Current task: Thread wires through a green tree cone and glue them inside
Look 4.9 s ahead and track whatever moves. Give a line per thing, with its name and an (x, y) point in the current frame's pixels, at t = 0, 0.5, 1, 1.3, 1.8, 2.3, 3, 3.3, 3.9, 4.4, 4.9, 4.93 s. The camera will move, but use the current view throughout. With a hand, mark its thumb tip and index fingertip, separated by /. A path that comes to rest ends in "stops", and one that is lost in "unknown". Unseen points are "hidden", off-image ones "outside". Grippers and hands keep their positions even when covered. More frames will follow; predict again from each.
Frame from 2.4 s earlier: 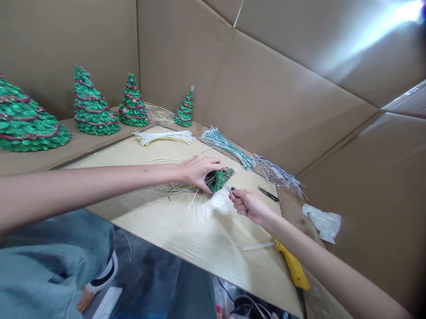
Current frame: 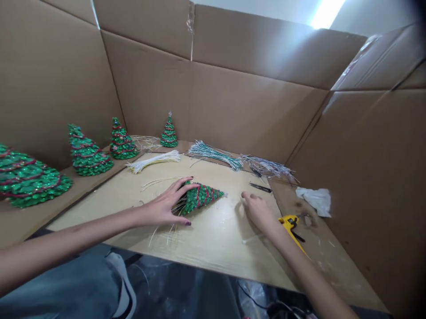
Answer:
hollow green tree cone with wires: (198, 198) (205, 199) (206, 200) (207, 201) (207, 200) (207, 202) (206, 201) (204, 201) (205, 199) (207, 198) stops
wooden-handled awl: (245, 202) (248, 206) (229, 210) (224, 212) (224, 214) (226, 213) (220, 210) (220, 207) (245, 205) (254, 205) (260, 205) (260, 205)
left hand: (190, 224)/(200, 187) (190, 212)/(202, 196) (193, 215)/(204, 198) (194, 216)/(205, 198) (196, 215)/(205, 198) (196, 216)/(205, 199) (197, 218)/(206, 200) (196, 218)/(206, 200) (196, 214)/(205, 197) (196, 208)/(207, 195) stops
right hand: (251, 205)/(243, 199) (230, 214)/(226, 210) (217, 219)/(215, 212) (213, 220)/(209, 212) (214, 219)/(211, 212) (216, 217)/(209, 213) (213, 211)/(206, 209) (213, 210)/(206, 210) (236, 204)/(228, 203) (257, 209)/(257, 203) (249, 234)/(246, 220) (251, 232)/(247, 220)

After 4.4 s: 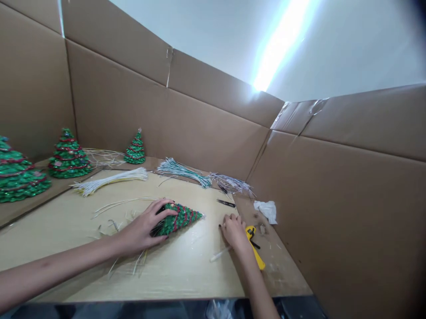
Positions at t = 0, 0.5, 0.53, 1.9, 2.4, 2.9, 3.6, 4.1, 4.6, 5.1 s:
yellow and white wire pair: (123, 201) (123, 201) (123, 201) (132, 200) (130, 191) (123, 187) (129, 189) (133, 189) (133, 192) (120, 170)
left hand: (165, 232)/(177, 216) (162, 233)/(177, 216) (162, 233)/(177, 216) (116, 203)/(116, 203) (113, 196)/(109, 201) (105, 190)/(101, 199) (109, 187)/(110, 192) (115, 192)/(117, 192) (117, 199)/(121, 192) (111, 172)/(114, 170)
right hand: (224, 225)/(224, 219) (217, 250)/(214, 237) (218, 248)/(215, 236) (213, 246)/(212, 235) (213, 247)/(212, 236) (213, 246)/(212, 236) (217, 247)/(217, 235) stops

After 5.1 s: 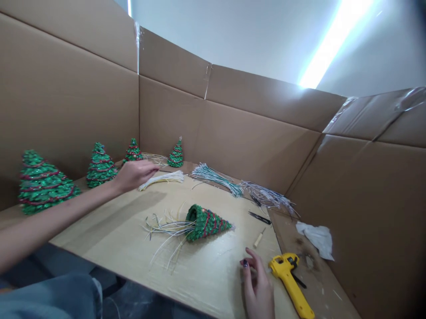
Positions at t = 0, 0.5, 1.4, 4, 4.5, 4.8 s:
yellow and white wire pair: (164, 172) (153, 158) (215, 269) (234, 273) (227, 272) (218, 282)
left hand: (158, 174)/(159, 172) (151, 137)/(151, 131) (207, 270)/(214, 275) (213, 255)/(202, 267) (206, 266)/(192, 276) (204, 266)/(190, 281)

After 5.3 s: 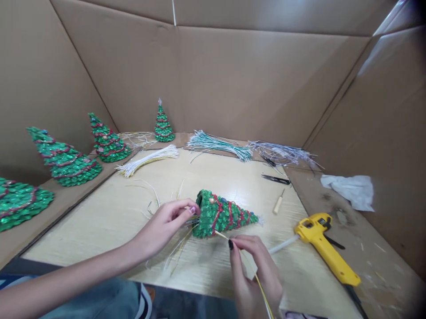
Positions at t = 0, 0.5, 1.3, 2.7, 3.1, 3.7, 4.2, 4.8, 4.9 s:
hollow green tree cone with wires: (222, 215) (222, 214) (220, 216) (219, 217) (218, 216) (215, 217) (217, 225) stops
yellow and white wire pair: (256, 276) (244, 278) (248, 289) (259, 275) (270, 267) (250, 265) (258, 243) (238, 239) (234, 238)
left hand: (197, 207)/(197, 218) (207, 218)/(196, 232) (208, 221)/(214, 225) (209, 228)/(205, 238) (202, 229)/(196, 240) (195, 231)/(201, 234) (207, 239)/(207, 247) (201, 239)/(200, 249) (201, 241)/(200, 251)
right hand: (235, 245)/(230, 245) (228, 234)/(223, 233) (223, 235)/(217, 239) (225, 235)/(226, 237) (241, 245)/(240, 241) (225, 240)/(219, 241) (234, 235)/(234, 233) (237, 242)/(234, 237) (245, 242)/(240, 240)

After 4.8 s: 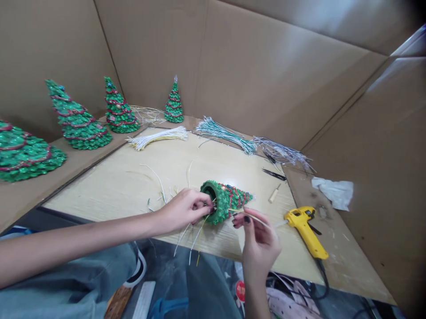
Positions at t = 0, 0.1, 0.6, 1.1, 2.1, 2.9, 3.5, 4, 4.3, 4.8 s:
hollow green tree cone with wires: (224, 201) (224, 201) (223, 201) (224, 200) (222, 202) (216, 202) (213, 201) (213, 201) (215, 202) (214, 204)
yellow and white wire pair: (245, 213) (241, 212) (238, 213) (233, 215) (231, 211) (224, 211) (204, 234) (203, 239) (206, 236) (203, 239)
left hand: (211, 211)/(209, 218) (211, 212)/(209, 220) (211, 213)/(211, 222) (212, 212)/(208, 221) (209, 211)/(208, 221) (211, 212)/(208, 222) (212, 211)/(208, 223) (212, 209)/(211, 220) (213, 213)/(214, 219) (206, 219)/(216, 218)
right hand: (245, 215)/(242, 211) (251, 215)/(247, 213) (244, 213)/(239, 216) (243, 215)/(239, 220) (236, 212)/(232, 218) (231, 213)/(226, 212) (228, 207)/(226, 216) (267, 191)/(264, 187) (250, 227)/(242, 211) (301, 229)/(304, 224)

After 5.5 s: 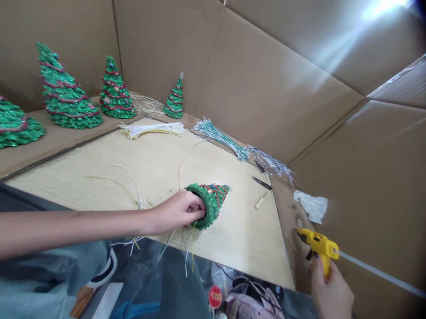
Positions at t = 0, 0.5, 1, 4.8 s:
yellow hot glue gun: (322, 249) (291, 258) (245, 272) (285, 255)

